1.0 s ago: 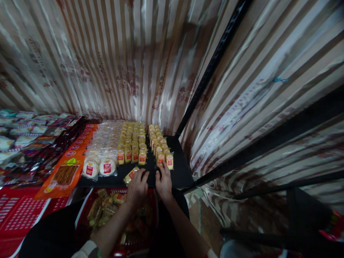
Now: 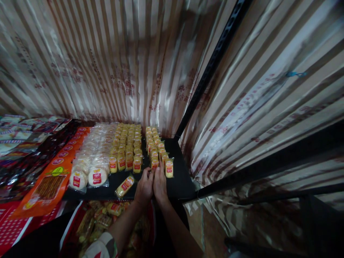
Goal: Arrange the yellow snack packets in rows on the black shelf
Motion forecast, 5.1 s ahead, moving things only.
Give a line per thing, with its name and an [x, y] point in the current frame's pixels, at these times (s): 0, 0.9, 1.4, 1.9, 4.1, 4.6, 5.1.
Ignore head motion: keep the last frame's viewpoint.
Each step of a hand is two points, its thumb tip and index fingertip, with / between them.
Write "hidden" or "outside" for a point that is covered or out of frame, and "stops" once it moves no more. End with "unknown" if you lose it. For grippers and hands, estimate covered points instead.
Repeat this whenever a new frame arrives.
left hand: [153, 176]/[155, 170] [149, 177]/[153, 167] [148, 177]/[152, 168] [148, 178]/[153, 168] [146, 179]/[148, 167] stops
right hand: [158, 168]/[159, 160] [160, 155]/[156, 151] [156, 151]/[152, 148] [156, 146]/[152, 144] [153, 135]/[147, 133] [152, 134]/[146, 133] [152, 129]/[146, 128]

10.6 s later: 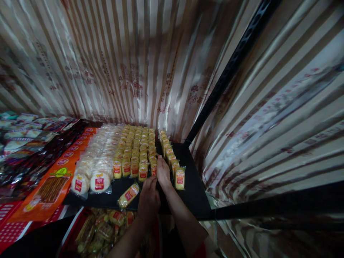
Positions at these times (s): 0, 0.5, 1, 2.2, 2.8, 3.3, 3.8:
left hand: [153, 189]/[158, 179] [149, 189]/[155, 177] [142, 194]/[149, 181] [150, 148]/[146, 140] [153, 145]/[146, 139] stops

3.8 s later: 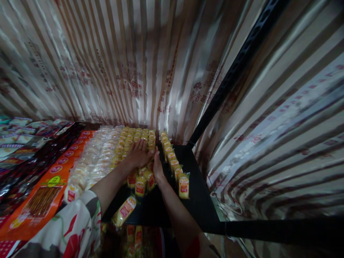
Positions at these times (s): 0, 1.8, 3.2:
yellow snack packet with red label: [184, 187] [184, 187] [179, 181]
left hand: [153, 151]/[146, 143] [154, 151]/[146, 142] [183, 208]/[186, 198]
right hand: [158, 152]/[156, 146] [158, 137]/[155, 133] [194, 153]/[178, 146]

